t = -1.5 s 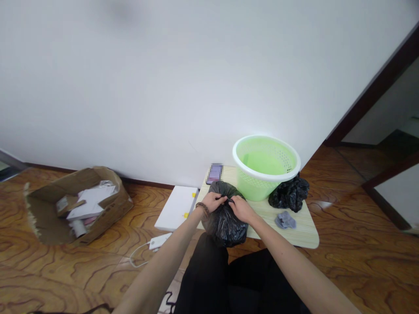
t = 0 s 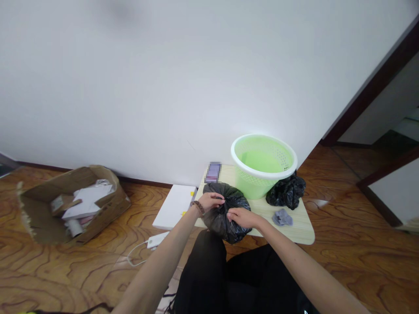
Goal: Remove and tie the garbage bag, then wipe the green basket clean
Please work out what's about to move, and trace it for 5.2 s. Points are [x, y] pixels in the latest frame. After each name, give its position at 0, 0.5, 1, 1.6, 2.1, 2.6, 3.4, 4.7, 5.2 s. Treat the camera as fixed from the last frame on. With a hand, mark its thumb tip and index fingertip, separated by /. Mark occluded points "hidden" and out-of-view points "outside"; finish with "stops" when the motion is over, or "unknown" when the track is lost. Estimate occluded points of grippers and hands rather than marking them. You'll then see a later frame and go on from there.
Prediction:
right hand: [229, 214]/[231, 222] [231, 209]/[234, 216] [230, 198]/[226, 192] [228, 195]/[222, 192] [225, 199]/[220, 198] [226, 203]/[222, 200] stops

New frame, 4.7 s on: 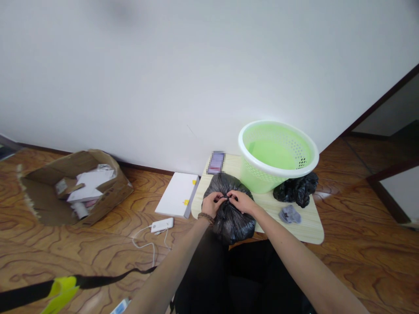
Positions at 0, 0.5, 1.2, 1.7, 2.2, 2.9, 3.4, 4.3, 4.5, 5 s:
left hand: [225, 199]/[223, 198] [225, 199]/[223, 198] [225, 202]/[225, 201] [222, 200]/[219, 204] [227, 198]/[222, 206] [224, 197]/[218, 204] [227, 198]/[223, 206] [227, 196]/[226, 204] [226, 196]/[227, 203] [225, 195]/[228, 201]
right hand: [231, 199]/[227, 197] [231, 199]/[228, 198] [232, 200]/[232, 198] [237, 202]/[237, 201] [233, 197]/[236, 206] [235, 199]/[239, 205] [232, 195]/[236, 208] [232, 196]/[238, 202] stops

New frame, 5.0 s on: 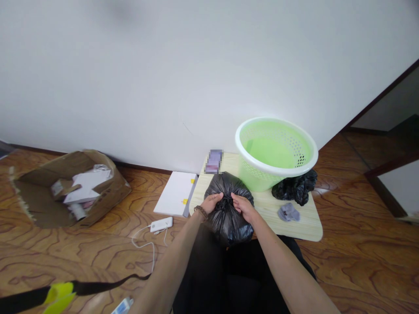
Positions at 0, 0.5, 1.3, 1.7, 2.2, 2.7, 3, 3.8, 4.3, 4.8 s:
filled black garbage bag: [228, 209] [229, 210] [229, 210] [230, 209] [230, 212] [229, 211] [220, 209] [220, 201] stops
left hand: [223, 195]/[226, 201] [224, 195]/[224, 202] [221, 193]/[221, 202] [222, 193]/[219, 202] [222, 195]/[219, 204] [226, 195]/[230, 190] [212, 202]/[214, 198] [214, 196]/[215, 186] stops
right hand: [232, 194]/[237, 202] [232, 194]/[237, 203] [233, 194]/[238, 202] [234, 193]/[239, 202] [235, 195]/[238, 204] [224, 225]/[239, 204] [230, 219]/[233, 199] [232, 203]/[232, 188] [232, 201]/[232, 186] [235, 204]/[239, 189]

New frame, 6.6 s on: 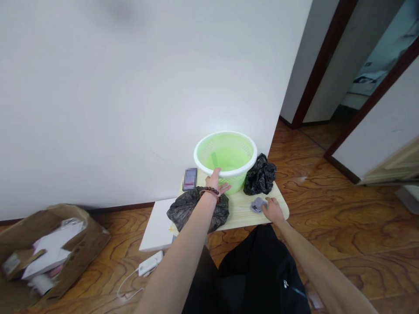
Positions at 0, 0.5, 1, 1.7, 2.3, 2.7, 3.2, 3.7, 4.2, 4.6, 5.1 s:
small gray cloth: [259, 205] [255, 208] [255, 197] [254, 170] [243, 186] [242, 187] [241, 186] [229, 196] [237, 196] [230, 194] [236, 191]
left hand: [218, 170]/[215, 173] [219, 168]/[214, 174] [224, 183]/[224, 181] [234, 185]/[227, 181] [211, 177]/[193, 170] [203, 156]/[198, 139] [202, 145]/[201, 135] [201, 155]/[206, 137] [199, 158]/[203, 140] [195, 161]/[197, 144] [206, 146]/[208, 133]
right hand: [263, 205]/[265, 198] [259, 208]/[261, 206] unknown

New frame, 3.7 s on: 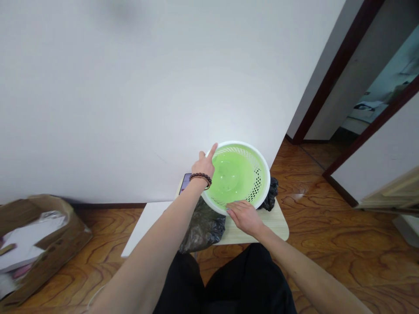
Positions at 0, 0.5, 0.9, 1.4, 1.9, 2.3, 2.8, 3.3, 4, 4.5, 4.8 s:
small gray cloth: [231, 210] [239, 211] [232, 208] [238, 205] [246, 189] [240, 204] [237, 206] [236, 206] [235, 208] stops
left hand: [207, 163]/[214, 146] [204, 166]/[211, 148] [200, 168]/[204, 151] [213, 154]/[216, 142] [217, 158]/[229, 143] [216, 156]/[227, 143] [214, 157]/[224, 144] stops
right hand: [230, 213]/[226, 209] [237, 212]/[234, 207] [235, 211]/[233, 208] [241, 206]/[245, 206] [250, 190]/[249, 192] [243, 202]/[245, 207] [236, 220]/[238, 209] [233, 220]/[238, 211] [232, 220]/[233, 208] stops

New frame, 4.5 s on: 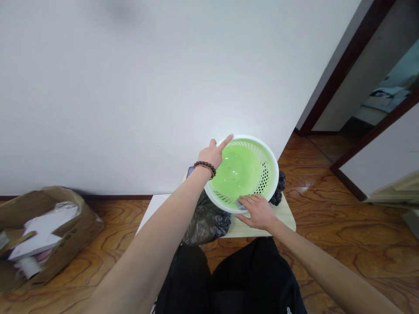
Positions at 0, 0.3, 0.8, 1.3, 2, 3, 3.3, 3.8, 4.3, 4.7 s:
small gray cloth: [242, 203] [242, 205] [242, 205] [241, 206] [241, 208] [242, 206] [241, 207] [228, 206] [245, 207] [228, 205]
left hand: [219, 151]/[230, 136] [219, 151]/[230, 136] [219, 152]/[230, 136] [217, 153]/[229, 137] [217, 153]/[230, 138] [245, 143]/[238, 136] [244, 145]/[247, 135] [246, 145]/[244, 139] [244, 146]/[242, 140] [244, 146]/[241, 140]
right hand: [238, 217]/[239, 202] [238, 216]/[239, 202] [238, 217]/[238, 202] [237, 217]/[238, 202] [237, 214]/[237, 201] [245, 213]/[237, 203] [239, 217]/[237, 201] [228, 215]/[226, 202] [249, 213]/[242, 204] [233, 212]/[225, 201]

